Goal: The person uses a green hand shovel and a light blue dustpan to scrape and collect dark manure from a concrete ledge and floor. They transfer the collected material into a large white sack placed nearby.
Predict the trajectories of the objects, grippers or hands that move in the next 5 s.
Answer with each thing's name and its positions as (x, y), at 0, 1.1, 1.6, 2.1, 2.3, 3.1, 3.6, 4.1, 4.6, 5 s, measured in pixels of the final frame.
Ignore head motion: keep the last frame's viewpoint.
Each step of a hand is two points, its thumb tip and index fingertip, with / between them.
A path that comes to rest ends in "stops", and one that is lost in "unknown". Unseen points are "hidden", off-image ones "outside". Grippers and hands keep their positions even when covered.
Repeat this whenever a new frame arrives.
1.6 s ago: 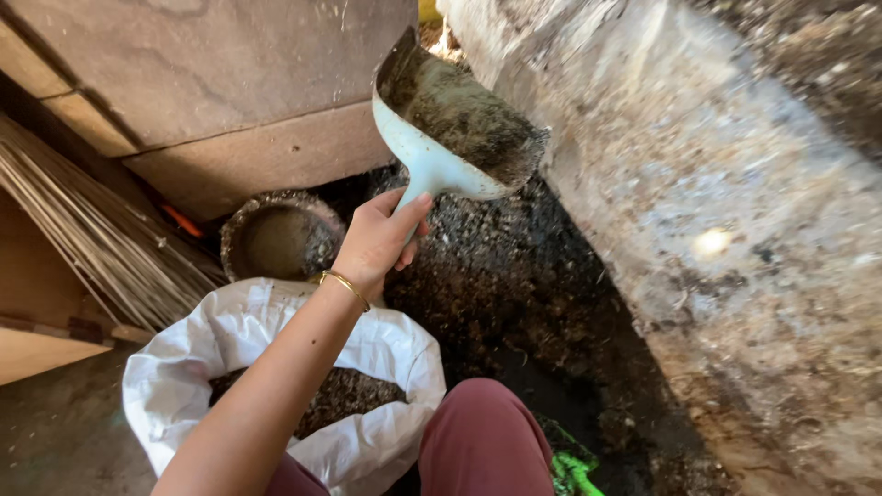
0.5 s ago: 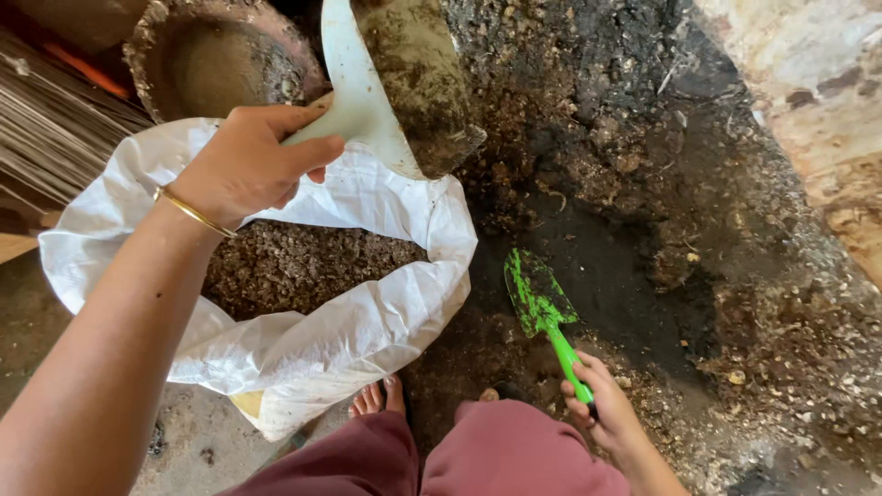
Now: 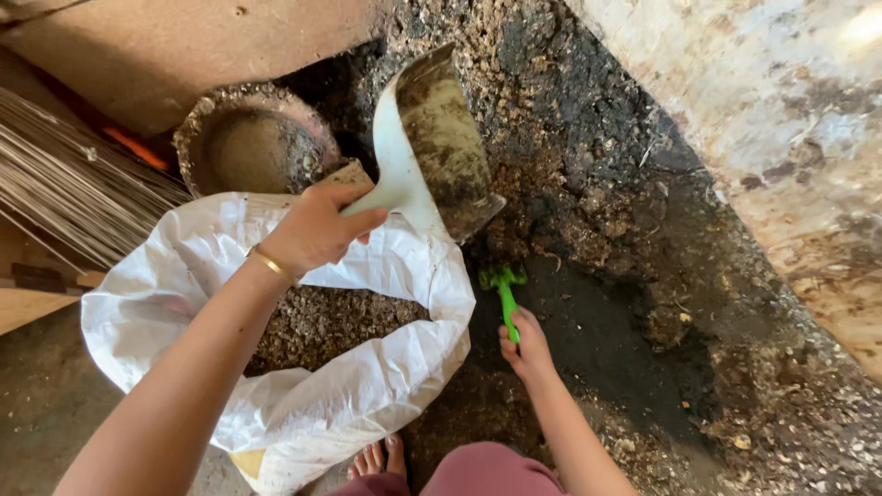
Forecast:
light blue dustpan: (423, 152) (387, 59) (394, 49) (420, 57) (433, 68) (444, 95) (427, 102) (414, 79) (407, 10) outside
green hand shovel: (504, 287) (555, 172) outside outside (619, 168) (609, 352) (500, 259) (501, 273) (560, 30) outside
left hand: (383, 209)/(376, 188) (364, 132)/(354, 112) (386, 123)/(373, 111) (409, 132)/(395, 122) (414, 138)/(402, 125) (420, 155)/(409, 179) (404, 162)/(392, 152) (395, 143)/(382, 133) (407, 88)/(384, 64) (430, 74)/(400, 51)
right hand: (511, 309)/(510, 303) (572, 232)/(574, 211) outside (581, 85)/(609, 46) (626, 248)/(641, 218) (583, 405)/(606, 395) (502, 296)/(509, 285) (513, 316)/(515, 301) (554, 113)/(576, 85) outside

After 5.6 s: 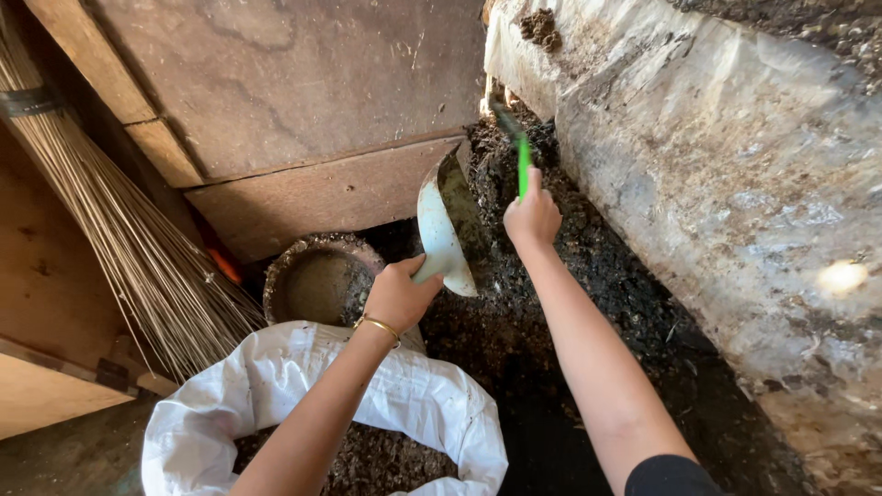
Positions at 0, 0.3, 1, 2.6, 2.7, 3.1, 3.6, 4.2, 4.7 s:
light blue dustpan: (445, 225) (445, 222) (454, 222) (477, 218) (491, 235) (580, 270) (790, 245) outside outside
green hand shovel: (520, 141) (561, 124) (519, 147) (614, 143) (674, 160) outside outside outside outside
left hand: (443, 274)/(422, 257) (440, 275)/(421, 256) (452, 277)/(433, 258) (449, 287)/(439, 267) (447, 307)/(442, 285) (512, 324)/(512, 295) (680, 287)/(688, 270) (798, 246)/(775, 242) (807, 233)/(793, 244)
right hand: (521, 199)/(531, 173) (556, 184)/(572, 157) (548, 205)/(537, 173) (613, 223)/(642, 198) (694, 256)/(728, 224) outside outside outside outside

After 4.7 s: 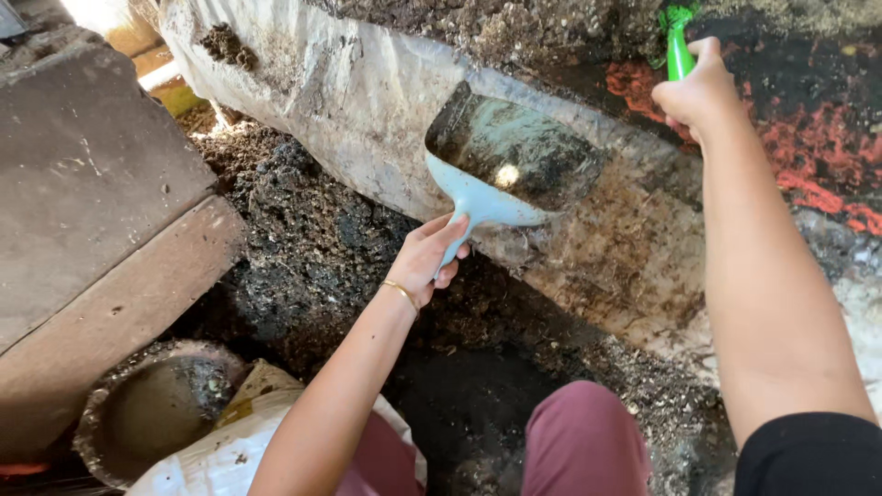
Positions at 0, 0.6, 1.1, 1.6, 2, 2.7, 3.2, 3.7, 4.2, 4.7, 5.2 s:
light blue dustpan: (503, 161) (494, 159) (501, 139) (522, 150) (515, 147) (517, 150) (514, 148) (514, 150) (517, 145) (503, 142) (513, 140)
green hand shovel: (677, 28) (671, 40) outside (679, 26) (673, 46) (657, 42) (635, 69) (671, 38) (632, 59) (711, 29) (724, 20)
left hand: (466, 218)/(472, 213) (474, 218)/(478, 231) (468, 198)/(468, 214) (488, 199)/(490, 213) (489, 194)/(490, 208) (486, 192)/(486, 206) (488, 186)/(489, 202) (484, 181)/(485, 199) (483, 182)/(481, 195) (464, 174)/(463, 184) (478, 183)/(478, 194)
right hand: (666, 98)/(687, 55) (659, 96)/(691, 94) (730, 57)/(767, 28) (678, 97)/(697, 62) (675, 122)/(697, 84) (658, 106)/(674, 81) (650, 153)/(659, 119) (690, 107)/(700, 73) (661, 129)/(664, 88) (715, 114)/(743, 75) (704, 72)/(731, 54)

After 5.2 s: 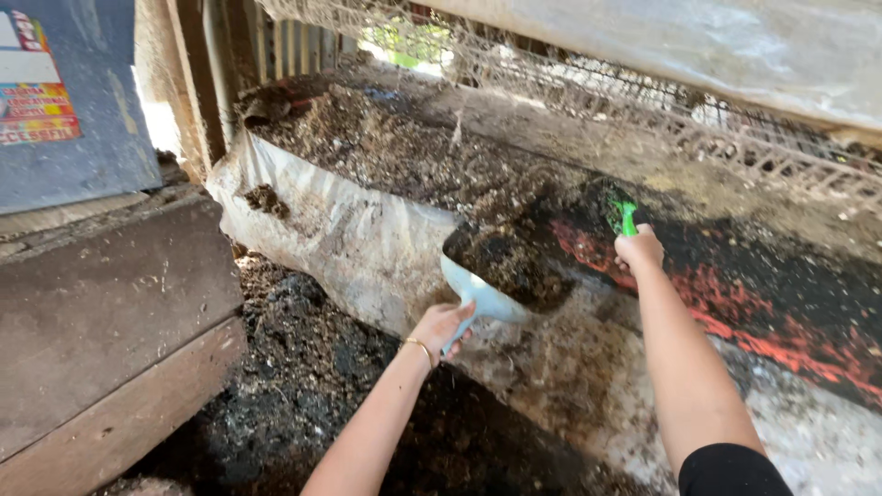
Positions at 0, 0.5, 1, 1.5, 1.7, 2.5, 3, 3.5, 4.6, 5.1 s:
green hand shovel: (623, 211) (573, 186) (582, 219) (595, 222) (576, 222) (603, 222) (569, 238) (579, 224) (580, 224) (561, 247)
right hand: (618, 240)/(632, 230) (582, 228)/(587, 204) (602, 274)/(598, 242) (602, 267)/(604, 240) (582, 274)/(584, 248) (619, 279)/(616, 249) (573, 297)/(577, 264) (593, 286)/(591, 250) (600, 287)/(596, 249) (577, 315)/(575, 271)

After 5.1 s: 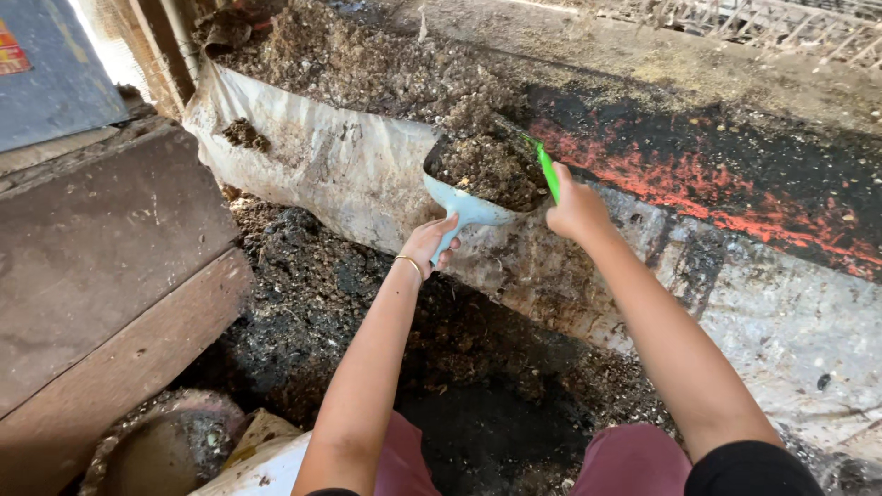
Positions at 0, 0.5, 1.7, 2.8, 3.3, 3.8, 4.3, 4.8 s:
light blue dustpan: (478, 187) (416, 249) (211, 132) (245, 200) (244, 228) (236, 256) (249, 252) (253, 256)
green hand shovel: (535, 147) (472, 215) (451, 319) (338, 206) (312, 209) (271, 214) (284, 213) (292, 202)
left hand: (460, 216)/(457, 221) (394, 281)/(399, 284) (241, 188)/(247, 185) (277, 254)/(244, 243) (281, 288)/(250, 273) (277, 324)/(244, 303) (285, 316)/(253, 295) (290, 319)/(260, 300)
right hand: (553, 214)/(551, 172) (507, 261)/(496, 222) (483, 361)/(480, 321) (351, 252)/(361, 230) (334, 251)/(341, 229) (309, 241)/(296, 221) (304, 249)/(300, 226) (303, 249)/(304, 227)

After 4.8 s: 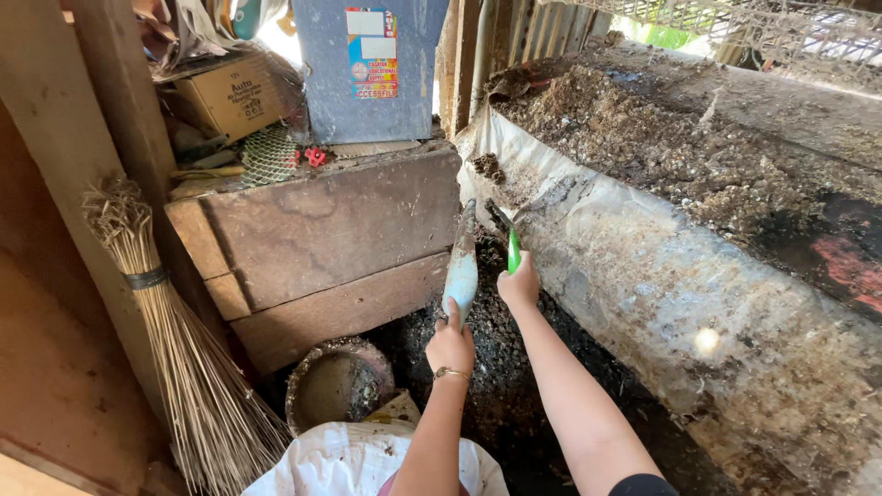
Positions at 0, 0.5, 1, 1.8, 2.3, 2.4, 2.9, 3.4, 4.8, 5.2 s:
light blue dustpan: (463, 265) (463, 271) (461, 267) (462, 267) (464, 255) (462, 256) (460, 252) (466, 240) (489, 272) (485, 258)
green hand shovel: (510, 233) (510, 246) (508, 256) (505, 242) (517, 258) (517, 257) (522, 279) (524, 246) (614, 363) (606, 401)
left hand: (467, 329)/(452, 301) (468, 332)/(453, 306) (467, 331)/(451, 305) (469, 331)/(452, 305) (474, 322)/(455, 295) (473, 321)/(454, 294) (468, 321)/(451, 293) (469, 313)/(453, 284) (484, 334)/(472, 307) (483, 319)/(470, 290)
right hand: (502, 275)/(510, 257) (504, 282)/(512, 264) (503, 286)/(514, 271) (503, 277)/(516, 265) (521, 284)/(533, 278) (519, 287)/(532, 279) (523, 317)/(537, 304) (510, 280)/(529, 273) (605, 381)/(622, 369) (604, 446)/(623, 432)

